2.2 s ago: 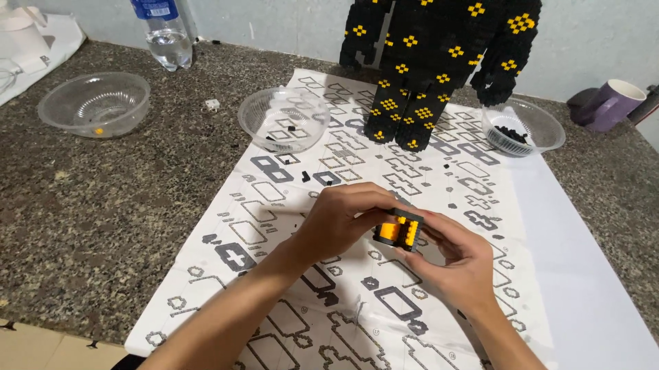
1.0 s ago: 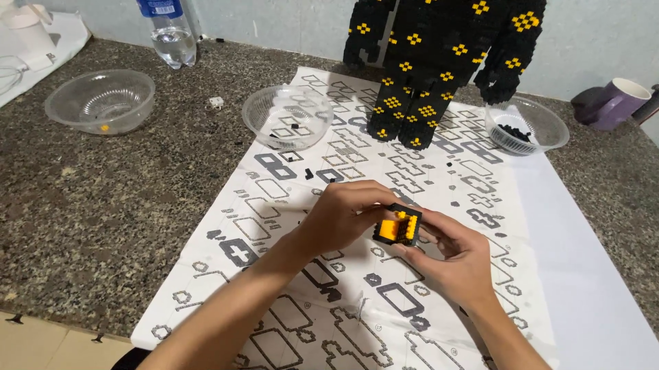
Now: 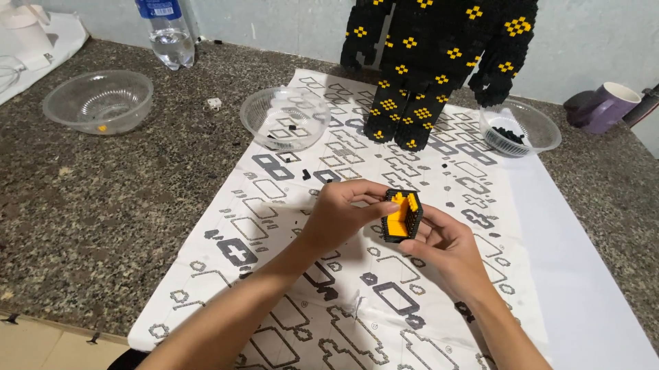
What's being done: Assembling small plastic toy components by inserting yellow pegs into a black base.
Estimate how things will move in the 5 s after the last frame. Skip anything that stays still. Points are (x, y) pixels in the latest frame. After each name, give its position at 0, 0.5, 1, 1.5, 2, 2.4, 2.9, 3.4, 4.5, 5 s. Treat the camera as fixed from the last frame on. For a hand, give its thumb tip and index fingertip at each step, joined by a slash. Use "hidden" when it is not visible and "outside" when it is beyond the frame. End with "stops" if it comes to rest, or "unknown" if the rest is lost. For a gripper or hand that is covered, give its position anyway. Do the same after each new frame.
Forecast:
small black and yellow brick assembly: (402, 216) (396, 214) (401, 230) (401, 232) (390, 234) (387, 224) (386, 226) (391, 225) stops
small white-headed mallet: hidden hidden hidden hidden hidden hidden (346, 212) (387, 232) stops
tiny yellow peg: (398, 196) (399, 202) (406, 221) (405, 225) hidden hidden hidden hidden hidden hidden
left hand: (392, 206)/(391, 197) (395, 205)/(399, 193) (400, 213)/(408, 206) (396, 217)/(401, 221) (393, 220)/(405, 206) (372, 206)/(377, 204) (344, 214)/(345, 206) (384, 226)/(379, 235) (386, 231)/(383, 241) (385, 225)/(382, 234)
right hand: (399, 249)/(399, 207) (400, 249)/(407, 202) (419, 228)/(404, 203) (415, 233)/(407, 206) (406, 242)/(390, 207) (389, 252)/(394, 202) (393, 249)/(393, 205) (392, 251)/(389, 219) stops

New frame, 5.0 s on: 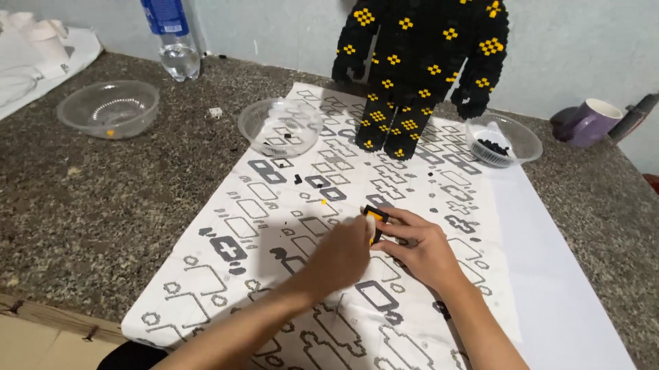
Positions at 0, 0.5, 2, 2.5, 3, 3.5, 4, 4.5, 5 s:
small black and yellow brick assembly: (375, 225) (375, 226) (376, 226) (377, 213) (388, 213) (381, 219) (384, 231) stops
small white-headed mallet: (370, 227) (368, 218) (368, 222) (347, 212) (298, 214) stops
tiny yellow peg: hidden hidden hidden hidden (396, 210) (390, 215) (390, 224) stops
left hand: (367, 225)/(365, 234) (366, 229)/(364, 236) (360, 238)/(359, 245) (342, 206)/(351, 202) (395, 226)/(403, 198) (390, 232)/(394, 199) (382, 215)/(392, 210) (379, 221)/(398, 213) (376, 225)/(386, 219)
right hand: (374, 247)/(372, 222) (373, 247)/(373, 222) (370, 250)/(370, 220) (378, 237)/(384, 201) (400, 224)/(395, 195) (393, 232)/(386, 200) (403, 233)/(389, 207) (406, 231)/(390, 215) (404, 229)/(381, 214)

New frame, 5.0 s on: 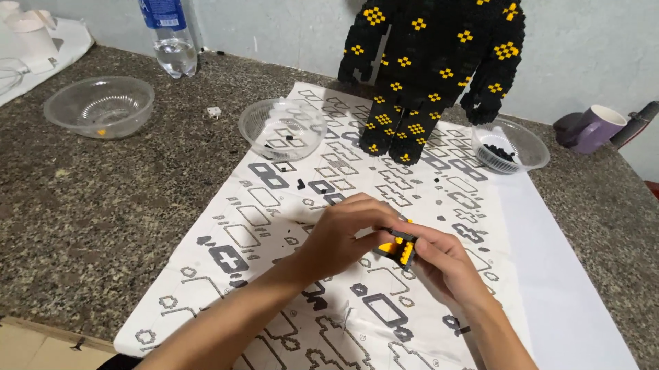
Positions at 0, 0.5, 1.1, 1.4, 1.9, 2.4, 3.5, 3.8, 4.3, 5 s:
small black and yellow brick assembly: (397, 249) (395, 251) (394, 235) (391, 240) (390, 239) (387, 230) (396, 222) (395, 221) (392, 224) (385, 230)
tiny yellow peg: (399, 241) (397, 243) (401, 230) (400, 235) (397, 231) (394, 226) (401, 224) (403, 223) (395, 225) (389, 229)
left hand: (391, 241)/(400, 232) (397, 239)/(403, 235) (394, 231)/(401, 223) (396, 232)/(400, 229) (394, 231)/(397, 233) (390, 229)/(390, 219) (333, 206)/(331, 211) (371, 208)/(377, 207) (390, 236)/(386, 222) (381, 237)/(384, 223)
right hand: (415, 242)/(390, 224) (412, 242)/(385, 225) (404, 252)/(401, 213) (404, 255)/(400, 215) (403, 255)/(401, 219) (397, 247)/(399, 215) (395, 245)/(407, 209) (393, 244)/(407, 213) (387, 245)/(400, 216) (379, 252)/(392, 216)

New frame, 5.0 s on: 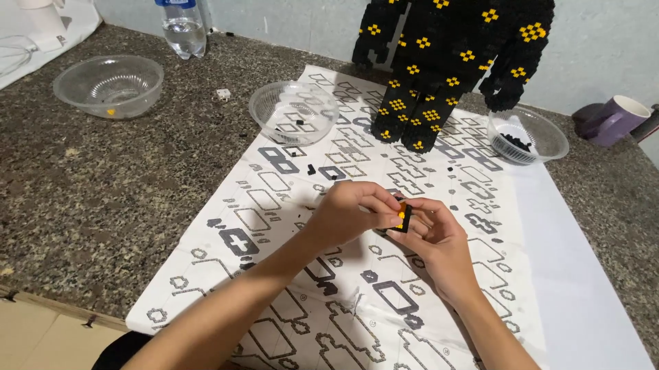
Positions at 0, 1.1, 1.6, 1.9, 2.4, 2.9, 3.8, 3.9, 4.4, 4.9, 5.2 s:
small black and yellow brick assembly: (397, 216) (397, 224) (392, 233) (390, 240) (407, 221) (410, 216) (403, 216) (406, 216) (402, 226) (398, 228) (397, 230)
tiny yellow peg: (402, 215) hidden hidden hidden (410, 219) (417, 216) (413, 212) (413, 212) (406, 221) (400, 218) (396, 216)
left hand: (394, 223)/(397, 209) (396, 235)/(398, 211) (391, 240)/(394, 213) (386, 250)/(393, 215) (408, 236)/(402, 212) (414, 230)/(418, 223) (381, 201)/(383, 189) (399, 205)/(402, 195) (407, 221)/(419, 214) (400, 213)/(398, 223) (397, 217)/(393, 227)
right hand: (391, 238)/(405, 202) (396, 247)/(403, 214) (396, 250)/(402, 217) (395, 254)/(395, 225) (404, 242)/(416, 210) (408, 237)/(423, 203) (404, 237)/(416, 198) (401, 240)/(415, 200) (402, 244)/(412, 210) (397, 246)/(407, 211) (397, 248)/(407, 213)

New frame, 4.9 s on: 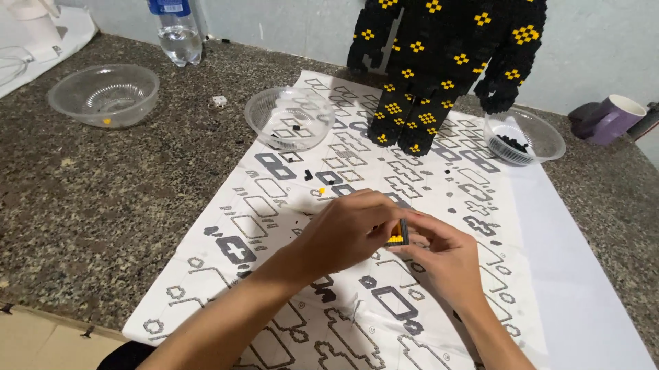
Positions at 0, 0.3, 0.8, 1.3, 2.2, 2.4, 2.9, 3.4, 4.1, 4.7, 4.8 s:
small black and yellow brick assembly: (395, 232) (394, 234) (387, 236) (387, 243) (400, 232) (400, 233) (397, 231) stops
tiny yellow peg: (396, 222) (393, 220) (387, 218) (390, 228) (395, 246) (397, 244) (397, 246) hidden hidden hidden hidden
left hand: (396, 217)/(395, 227) (394, 221)/(389, 231) (389, 218)/(392, 219) (378, 241)/(380, 235) (392, 243)/(393, 240) (395, 243)/(397, 239) (393, 245)/(396, 242) (392, 246)/(394, 245) (390, 244)/(388, 239) stops
right hand: (395, 250)/(405, 214) (394, 252)/(404, 217) (388, 252)/(396, 217) (392, 269)/(391, 217) (407, 251)/(408, 207) (397, 264)/(409, 201) (394, 261)/(402, 206) (394, 260)/(400, 207) (391, 258)/(399, 207) (394, 259)/(402, 211) (396, 260)/(401, 217)

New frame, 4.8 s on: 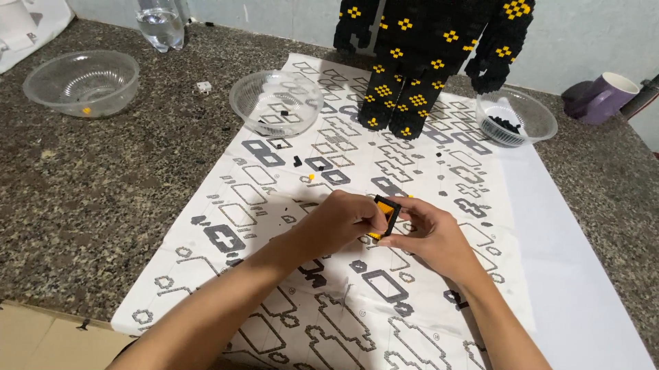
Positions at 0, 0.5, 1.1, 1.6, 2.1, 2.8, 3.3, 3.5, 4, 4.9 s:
left hand: (378, 228)/(378, 229) (379, 228)/(379, 229) (377, 229)/(376, 229) (384, 230)/(381, 231) (384, 226)/(381, 230) (380, 223)/(378, 232) (379, 223)/(373, 236) (378, 223)/(373, 237) (380, 221)/(376, 236) (391, 216)/(385, 225)

